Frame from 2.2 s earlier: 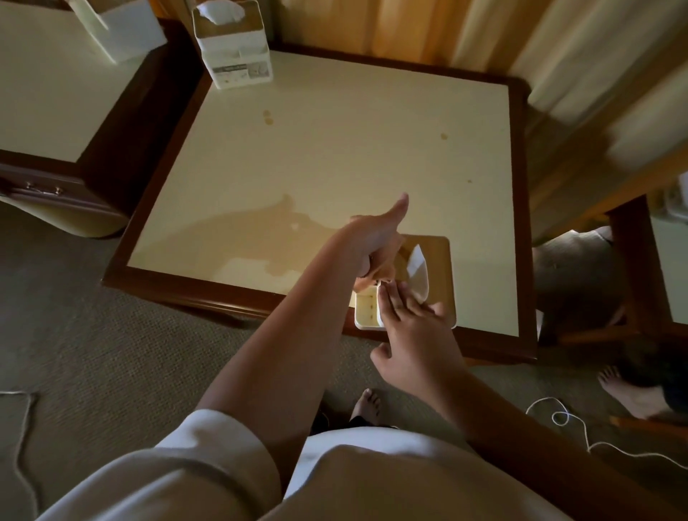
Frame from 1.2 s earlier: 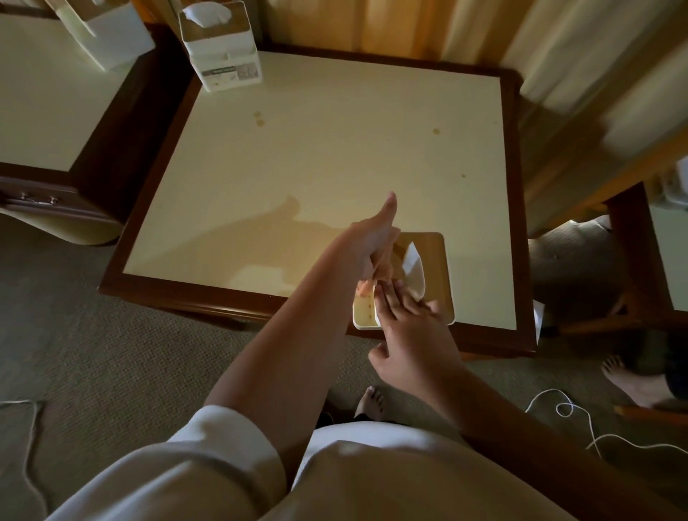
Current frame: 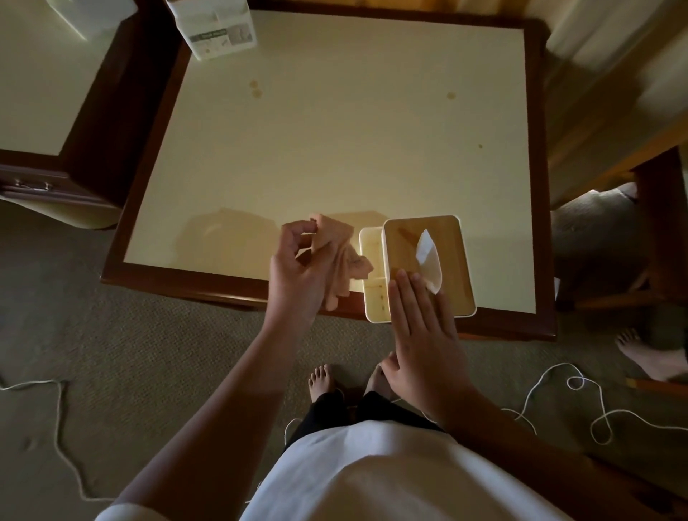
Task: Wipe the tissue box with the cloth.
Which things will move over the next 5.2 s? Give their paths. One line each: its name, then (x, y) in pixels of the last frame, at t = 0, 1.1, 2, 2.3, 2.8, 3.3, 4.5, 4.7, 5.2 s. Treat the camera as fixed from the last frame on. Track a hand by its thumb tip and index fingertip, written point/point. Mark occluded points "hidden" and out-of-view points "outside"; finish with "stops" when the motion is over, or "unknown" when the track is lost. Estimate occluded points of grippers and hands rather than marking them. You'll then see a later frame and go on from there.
peach-brown cloth: (340, 258) (376, 266) (372, 262) (327, 229) (370, 230) (372, 236) (368, 273) (370, 272) (364, 288)
left hand: (333, 242)/(320, 228) (366, 270)/(361, 281) (366, 255)/(372, 265) (329, 231)/(328, 222) (372, 250)/(373, 245) (367, 277)/(365, 273) (369, 265)/(368, 278) (375, 251)/(388, 258) (361, 277)/(352, 268)
right hand: (392, 356)/(402, 284) (398, 356)/(400, 282) (397, 352)/(400, 282) (394, 352)/(400, 282) (391, 352)/(398, 281) (392, 350)/(396, 279) (388, 348)/(397, 277) (389, 346)/(398, 278) (399, 336)/(404, 293)

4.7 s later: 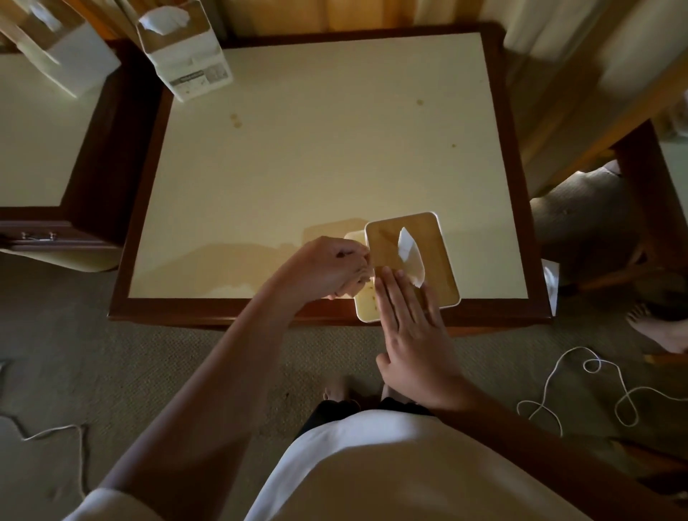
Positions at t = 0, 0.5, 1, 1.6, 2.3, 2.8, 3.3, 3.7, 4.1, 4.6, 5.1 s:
peach-brown cloth: (358, 277) (353, 292) (381, 306) (391, 312) (336, 304) (372, 287) (383, 318) (363, 277) (375, 279) (370, 281) (376, 314)
left hand: (359, 257)/(373, 262) (348, 283)/(339, 275) (369, 297)/(367, 274) (340, 279)/(329, 267) (338, 286)/(362, 292) (382, 271)/(399, 292) (381, 235)/(400, 287) (402, 248)/(366, 270) (371, 278)/(362, 275) (384, 287)/(390, 297) (410, 264)/(400, 301)
right hand: (387, 347)/(386, 279) (394, 335)/(393, 293) (387, 307)/(394, 304) (394, 295)/(396, 294) (397, 323)/(388, 302) (400, 365)/(397, 305) (399, 369)/(399, 302) (395, 360)/(395, 298) (402, 374)/(403, 305) (398, 365)/(397, 302) (391, 359)/(395, 295)

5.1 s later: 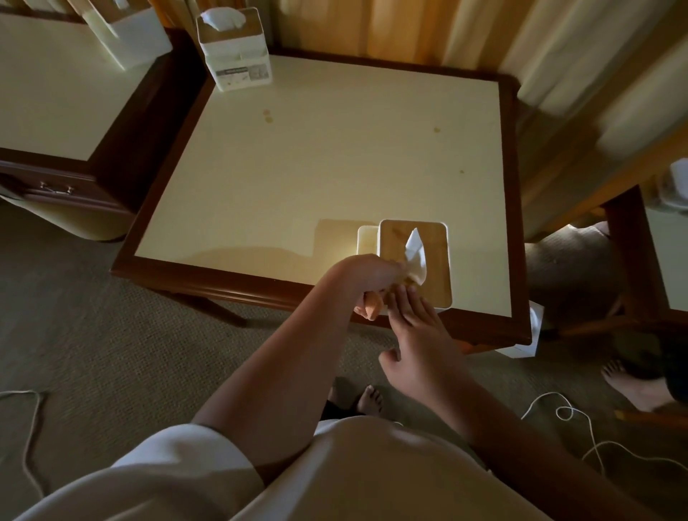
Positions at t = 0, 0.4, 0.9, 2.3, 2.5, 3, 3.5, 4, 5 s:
peach-brown cloth: (371, 304) (376, 307) (380, 312) hidden (354, 301) (350, 298) (384, 305) (373, 311) (373, 301)
left hand: (409, 261)/(394, 295) (404, 239)/(401, 295) (400, 241)/(399, 287) (429, 235)/(373, 229) (415, 240)/(366, 234) (394, 232)/(348, 239) (385, 231)/(352, 247) (386, 223)/(357, 241) (395, 217)/(348, 236)
right hand: (379, 345)/(392, 286) (380, 357)/(395, 297) (379, 355)/(392, 293) (381, 357)/(390, 298) (379, 359)/(386, 297) (378, 365)/(388, 293) (378, 363)/(389, 291) (383, 365)/(394, 296) (376, 363)/(391, 289)

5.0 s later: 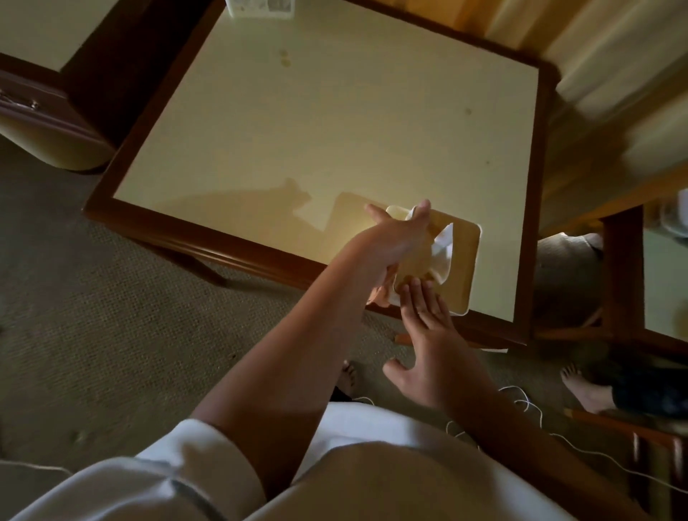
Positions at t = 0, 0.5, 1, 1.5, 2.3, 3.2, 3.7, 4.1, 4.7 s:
peach-brown cloth: (382, 290) (364, 279) (394, 301) (391, 302) (386, 301) (394, 258) (380, 266) (384, 265) (385, 267)
left hand: (423, 204)/(363, 214) (443, 230)/(376, 213) (444, 225)/(381, 208) (437, 230)/(384, 211) (422, 222)/(376, 215) (394, 263)/(392, 245) (379, 283)/(380, 276) (373, 283)/(375, 285) (374, 286)/(368, 283)
right hand: (379, 357)/(406, 281) (379, 359)/(404, 281) (383, 360)/(405, 284) (380, 356)/(404, 280) (385, 359)/(404, 288) (391, 351)/(408, 288) (383, 350)/(406, 288) stops

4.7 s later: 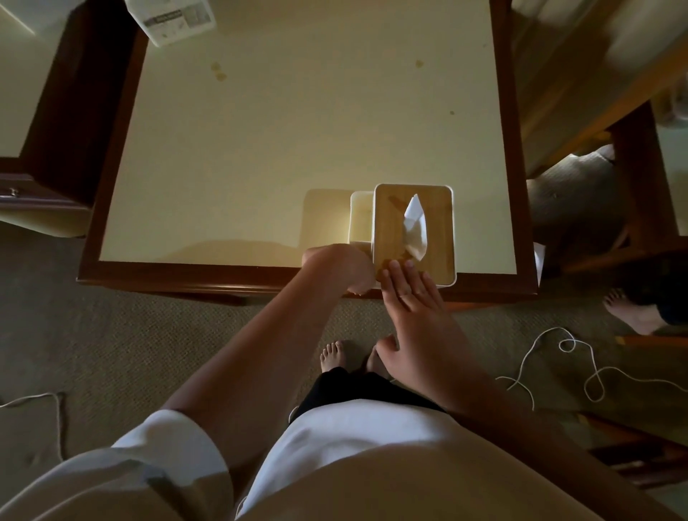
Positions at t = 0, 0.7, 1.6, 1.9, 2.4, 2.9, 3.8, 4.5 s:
peach-brown cloth: (365, 256) (346, 249) (361, 258) (364, 259) (364, 258) (364, 259) (300, 188) (360, 209)
left hand: (357, 278)/(354, 275) (366, 254)/(352, 237) (354, 255)/(354, 251) (355, 272)/(370, 253) (354, 283)/(364, 264) (358, 277)/(347, 267) (308, 194)/(297, 182) (363, 231)/(359, 210)

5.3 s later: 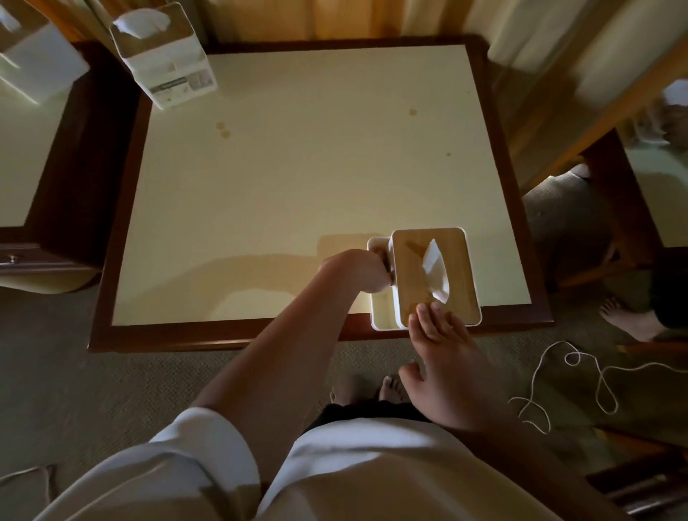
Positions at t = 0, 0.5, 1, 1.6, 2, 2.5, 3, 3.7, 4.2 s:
peach-brown cloth: (381, 256) (384, 261) (334, 235) (355, 279) (379, 291) (387, 300) (380, 288) (381, 297) (379, 300)
left hand: (390, 278)/(378, 271) (381, 269)/(377, 277) (304, 210)/(324, 224) (354, 277)/(346, 259) (375, 304)/(380, 300) (386, 312)/(382, 310) (377, 306)/(372, 300) (378, 306)/(373, 316) (380, 300)/(376, 304)
right hand: (411, 368)/(418, 323) (391, 389)/(422, 324) (392, 388)/(419, 324) (390, 374)/(415, 321) (388, 364)/(412, 314) (387, 366)/(412, 316) (384, 366)/(410, 315) (376, 370)/(408, 315) (379, 368)/(405, 314)

